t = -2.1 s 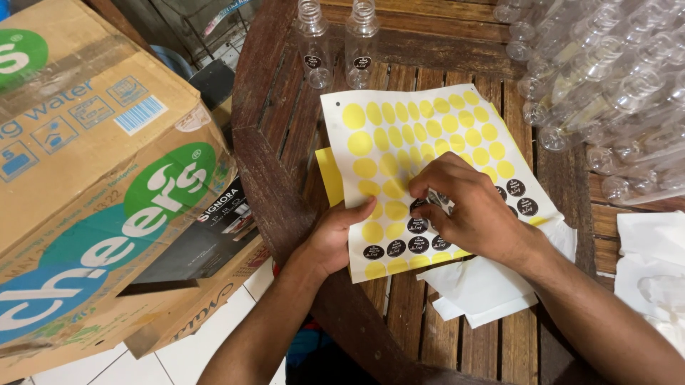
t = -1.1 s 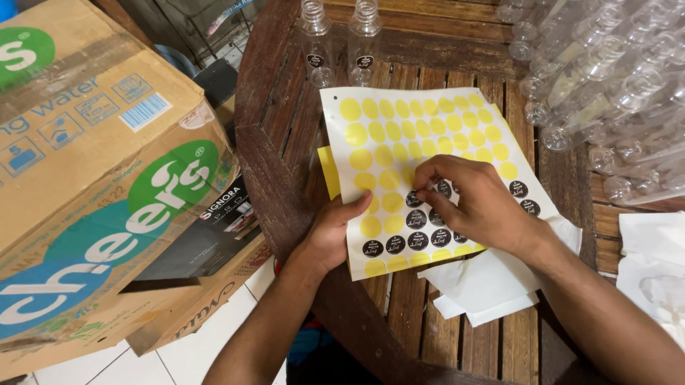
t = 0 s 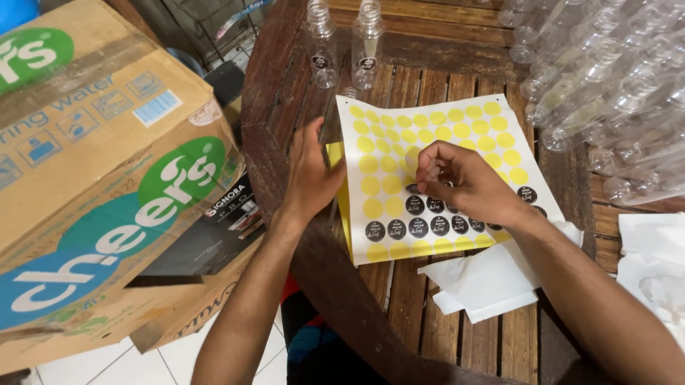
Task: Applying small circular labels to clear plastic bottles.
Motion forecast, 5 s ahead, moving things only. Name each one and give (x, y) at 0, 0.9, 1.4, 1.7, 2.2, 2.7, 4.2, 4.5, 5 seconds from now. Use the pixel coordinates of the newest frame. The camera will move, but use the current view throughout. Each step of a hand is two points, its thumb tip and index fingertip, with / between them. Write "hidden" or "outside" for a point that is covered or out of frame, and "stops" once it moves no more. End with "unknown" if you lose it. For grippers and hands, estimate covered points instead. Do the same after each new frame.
round black label: (414, 188) (419, 183) (462, 97) (435, 102) (422, 89) (411, 111) (440, 94) (442, 96) (424, 109)
clear plastic bottle: hidden (360, 127) (392, 109) (388, 112) (388, 112) (381, 115) (400, 93) stops
left hand: (347, 165)/(325, 119) (361, 171)/(355, 132) (377, 108)/(403, 112) (372, 113)/(398, 105) (389, 117)/(380, 99) (388, 121)/(367, 83) (387, 94)/(387, 74) (383, 96)/(390, 74) (374, 93)/(379, 68)
right hand: (419, 190)/(414, 176) (434, 180)/(426, 159) (481, 95)/(489, 71) (452, 100)/(454, 82) (434, 86)/(447, 63) (423, 109)/(432, 86) (454, 94)/(464, 77) (450, 95)/(461, 77) (435, 110)/(443, 88)

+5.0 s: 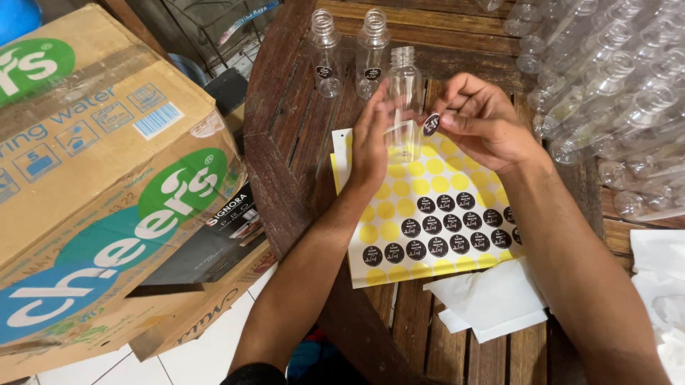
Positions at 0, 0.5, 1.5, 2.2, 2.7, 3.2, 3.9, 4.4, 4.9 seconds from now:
round black label: (431, 124) (435, 124) (434, 117) (436, 115) (431, 117) (435, 109) (431, 106) (438, 116) (429, 122)
clear plastic bottle: (404, 106) (392, 105) (398, 111) (405, 111) (411, 116) (416, 113) (417, 113) (412, 126) (412, 128)
left hand: (380, 106)/(385, 80) (380, 108)/(386, 94) (374, 108)/(391, 87) (396, 117)/(389, 83) (412, 123)/(382, 82) (427, 133)/(409, 80) (431, 134)/(410, 81) (357, 121)/(347, 75) (362, 127)/(351, 77)
right hand: (443, 125)/(451, 103) (446, 120)/(453, 99) (444, 119)/(457, 101) (446, 117)/(459, 100) (442, 118)/(456, 98) (445, 110)/(457, 98) (441, 106)/(461, 94) (442, 114)/(457, 100) (439, 116)/(451, 99)

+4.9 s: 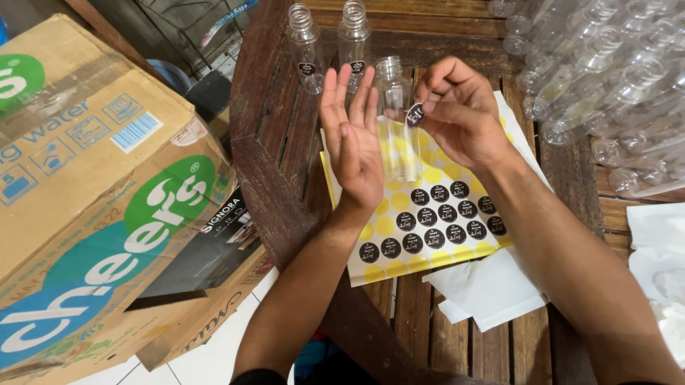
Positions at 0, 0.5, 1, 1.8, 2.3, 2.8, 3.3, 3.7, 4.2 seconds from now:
round black label: (414, 114) (411, 128) (410, 135) (416, 122) (424, 119) (459, 109) (414, 137) (415, 135) (414, 131)
clear plastic bottle: (397, 121) (402, 123) (402, 124) (404, 117) (408, 108) (394, 105) (403, 108) (408, 109) (408, 109)
left hand: (345, 125)/(331, 73) (365, 135)/(343, 72) (368, 145)/(336, 75) (389, 131)/(382, 67) (404, 125)/(415, 103) (392, 122)/(401, 96) (403, 128)/(407, 101) stops
right hand: (424, 107)/(435, 89) (425, 123)/(437, 99) (415, 127)/(434, 102) (426, 114)/(441, 94) (437, 113)/(452, 93) (471, 96)/(488, 83) (422, 131)/(439, 118) (424, 126)/(453, 116) (420, 122)/(463, 114)

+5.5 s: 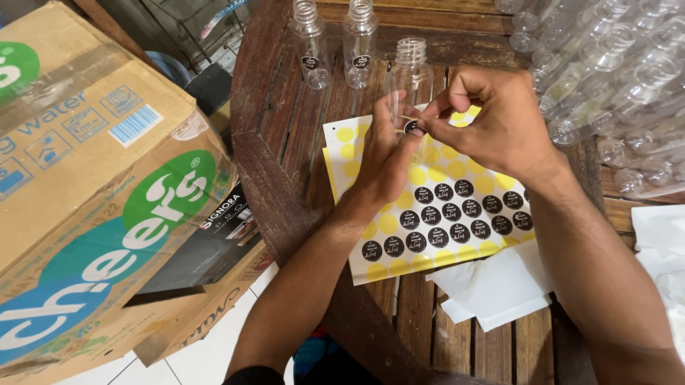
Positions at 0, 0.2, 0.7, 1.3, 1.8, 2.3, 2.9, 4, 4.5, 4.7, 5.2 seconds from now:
round black label: (412, 127) (410, 126) (409, 125) (409, 125) (396, 127) (406, 130) (402, 123) (402, 125) (408, 132) (407, 132) (414, 125)
clear plastic bottle: (411, 103) (409, 102) (406, 102) (406, 103) (408, 107) (408, 105) (398, 101) (397, 105) (407, 109) stops
left hand: (418, 131)/(404, 94) (417, 129)/(404, 94) (415, 124)/(402, 93) (410, 127)/(408, 94) (397, 132)/(420, 102) (426, 140)/(411, 95) (411, 136)/(394, 90) (414, 136)/(389, 92) (423, 146)/(414, 99) (419, 146)/(416, 104) (413, 149)/(406, 98)
right hand: (423, 117)/(466, 119) (421, 118)/(467, 118) (421, 116)/(463, 118) (443, 90)/(477, 84) (445, 95)/(471, 84) (450, 91)/(472, 81) (418, 120)/(428, 108) (408, 132)/(422, 110) (415, 138)/(428, 110) (423, 139)/(432, 112) (433, 127)/(450, 94)

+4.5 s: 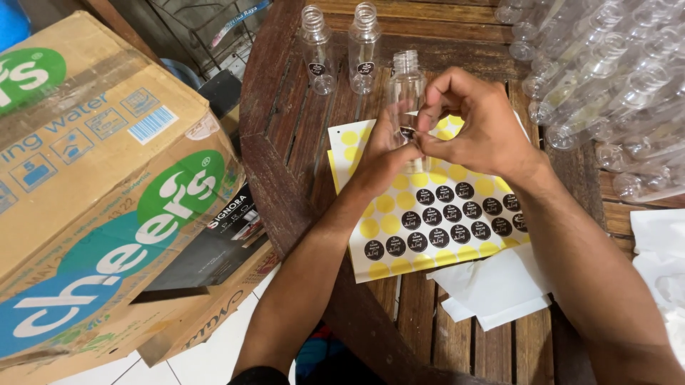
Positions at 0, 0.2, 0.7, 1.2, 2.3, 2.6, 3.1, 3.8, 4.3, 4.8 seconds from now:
round black label: (409, 134) (408, 134) (415, 128) (411, 128) (409, 128) (409, 127) (402, 125) (405, 122) (407, 124) (431, 67)
clear plastic bottle: (409, 112) (407, 112) (406, 111) (405, 111) (404, 111) (403, 111) (399, 109) (401, 107) (404, 107) (434, 52)
left hand: (423, 148)/(415, 103) (420, 148)/(417, 108) (414, 151)/(408, 102) (415, 153)/(406, 104) (417, 147)/(407, 103) (416, 143)/(406, 104) (400, 132)/(401, 104) (388, 110)/(403, 94) (385, 110)/(392, 84) (415, 136)/(409, 143)
right hand: (416, 139)/(427, 112) (423, 140)/(432, 114) (433, 129)/(449, 98) (424, 130)/(447, 99) (419, 128)/(446, 102) (419, 126)/(450, 103) (440, 109)/(464, 94) (405, 125)/(432, 107) (400, 147)/(413, 103) (415, 80)/(442, 32)

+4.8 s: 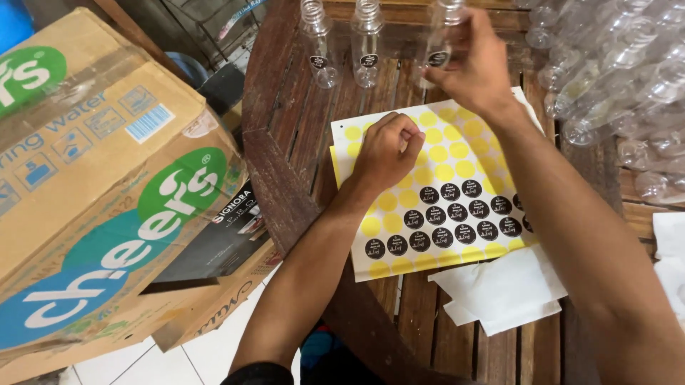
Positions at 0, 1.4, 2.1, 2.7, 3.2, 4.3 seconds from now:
round black label: (438, 59) (411, 55) (406, 57) stops
clear plastic bottle: (441, 43) (413, 40) (408, 47) stops
clear plastic bottle with black label: (318, 44) (318, 44) (318, 44) (318, 44) (321, 53) (327, 57)
left hand: (419, 132)/(413, 140) (417, 137)/(407, 143) (414, 135)/(407, 142) (386, 114)/(390, 115) (335, 79)/(288, 54) (343, 82)/(316, 63)
right hand: (421, 73)/(449, 21) (392, 78)/(417, 46) (388, 82)/(414, 49) stops

